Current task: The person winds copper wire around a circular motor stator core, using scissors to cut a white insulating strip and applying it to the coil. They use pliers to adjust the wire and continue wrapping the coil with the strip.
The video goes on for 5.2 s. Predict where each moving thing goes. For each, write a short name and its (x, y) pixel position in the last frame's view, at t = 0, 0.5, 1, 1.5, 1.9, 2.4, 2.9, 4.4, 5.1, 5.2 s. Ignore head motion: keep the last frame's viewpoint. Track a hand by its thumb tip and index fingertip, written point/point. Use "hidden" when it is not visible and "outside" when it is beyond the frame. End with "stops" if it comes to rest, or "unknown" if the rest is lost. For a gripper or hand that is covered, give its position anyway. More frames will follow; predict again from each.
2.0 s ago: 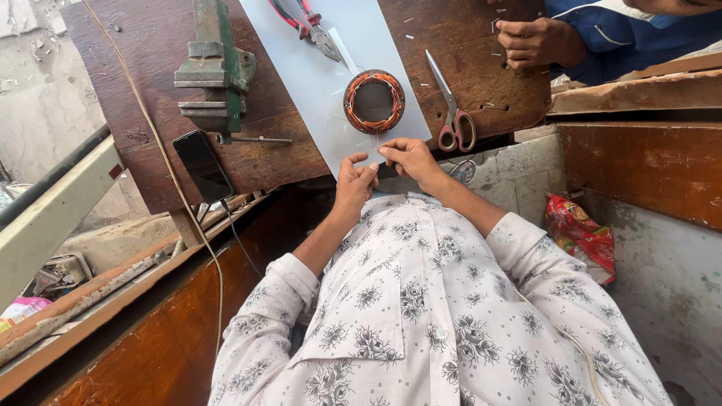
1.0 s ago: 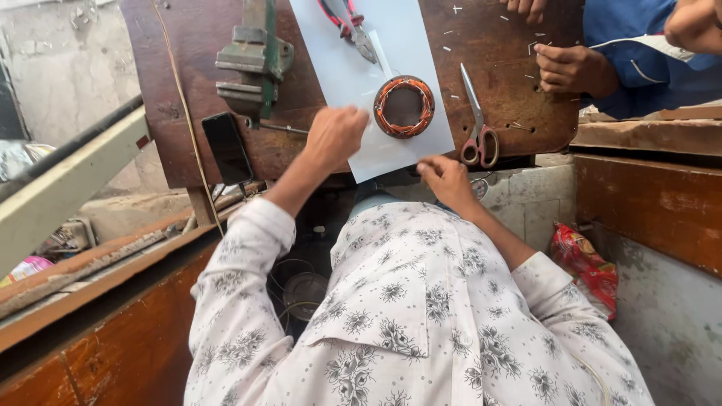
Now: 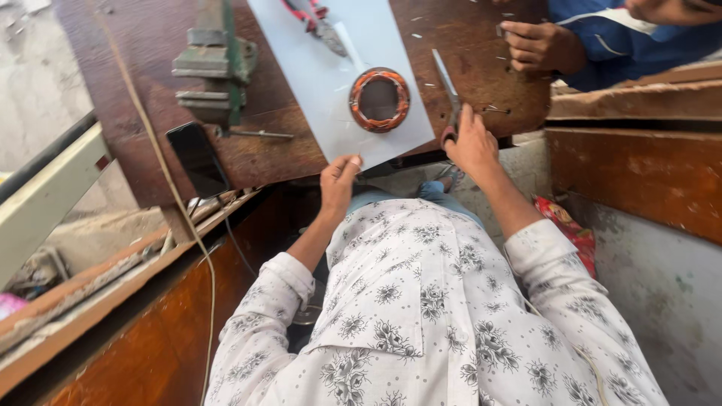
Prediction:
pink-handled scissors: (453, 104) (471, 155) (410, 178) (465, 114) (465, 97) (455, 105) stops
thin binding thread: hidden hidden (355, 156) hidden hidden hidden (366, 168) (369, 160) (377, 117) (375, 163)
left hand: (356, 157)/(361, 158) (357, 154)/(360, 156) (356, 161)/(358, 160) (306, 91)/(304, 91) (318, 80)/(295, 43) (342, 118)/(351, 94) (371, 135)/(370, 114) (372, 132)/(375, 126) stops
right hand: (448, 140)/(468, 101) (483, 182)/(476, 150) (438, 192)/(417, 178) (484, 138)/(477, 117) (450, 123)/(450, 115) (392, 137)/(388, 126) (393, 131)/(391, 123) (385, 128)/(389, 128) stops

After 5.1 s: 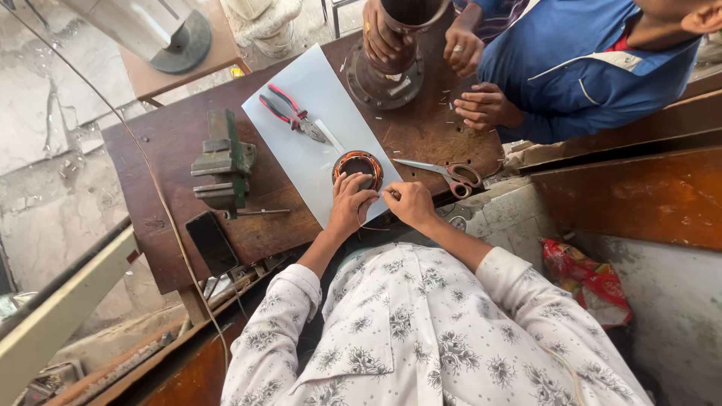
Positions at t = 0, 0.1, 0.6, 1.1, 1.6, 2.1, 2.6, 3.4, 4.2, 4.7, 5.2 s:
thin binding thread: (378, 194) (381, 234) (384, 236) (387, 211) (387, 212) (390, 221) (393, 230) (395, 232) (362, 223) (377, 201) hidden
left hand: (377, 206)/(379, 201) (378, 205)/(379, 200) (378, 207)/(379, 203) (377, 210)/(374, 208) (359, 196)/(357, 198) (266, 170)/(268, 170) (361, 215)/(361, 207) (338, 213)/(340, 190) (365, 222)/(360, 231) (356, 199)/(348, 215) (357, 198)/(347, 213)
right hand: (386, 201)/(390, 202) (386, 206)/(389, 206) (388, 207)/(391, 208) (398, 206)/(399, 206) (399, 202)/(401, 201) (399, 199)/(401, 186) (409, 215)/(408, 214) (419, 249)/(417, 246) (383, 221)/(371, 203) (395, 192)/(393, 182) (371, 218)/(377, 175)

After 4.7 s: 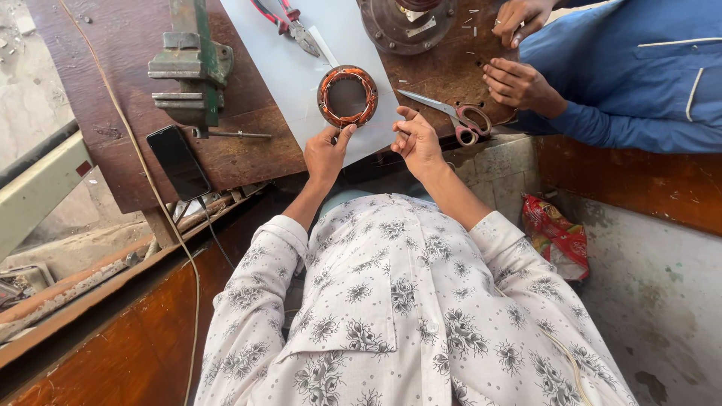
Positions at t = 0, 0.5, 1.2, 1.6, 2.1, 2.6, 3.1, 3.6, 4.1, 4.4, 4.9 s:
thin binding thread: (378, 131) hidden hidden hidden hidden hidden (365, 126) (398, 123) (392, 124) (389, 125) (383, 126)
left hand: (354, 126)/(342, 143) (356, 125)/(342, 141) (355, 126)/(338, 142) (353, 124)/(336, 139) (355, 124)/(336, 141) (355, 123)/(337, 139) (360, 123)/(345, 142) (361, 131)/(344, 140) (376, 164)/(372, 152) (382, 149)/(389, 128) (376, 121)/(382, 117)
right hand: (401, 123)/(399, 110) (371, 152)/(385, 99) (371, 152)/(382, 109) (365, 151)/(378, 106) (380, 141)/(387, 119) (361, 128)/(368, 126) (372, 128)/(375, 126) (431, 122)/(433, 115) (383, 142)/(390, 120) (393, 137)/(394, 134) (386, 128)/(386, 123)

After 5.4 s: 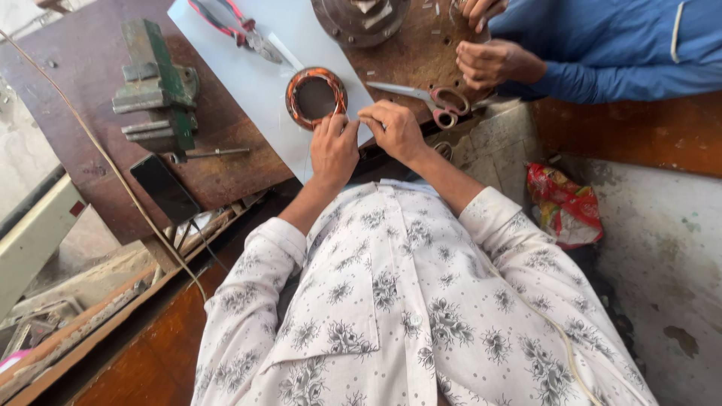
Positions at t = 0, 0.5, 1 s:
left hand: (355, 128)/(357, 120) (345, 132)/(330, 113) (296, 115)/(307, 112)
right hand: (362, 117)/(361, 111) (369, 122)/(368, 97) (388, 61)/(360, 61)

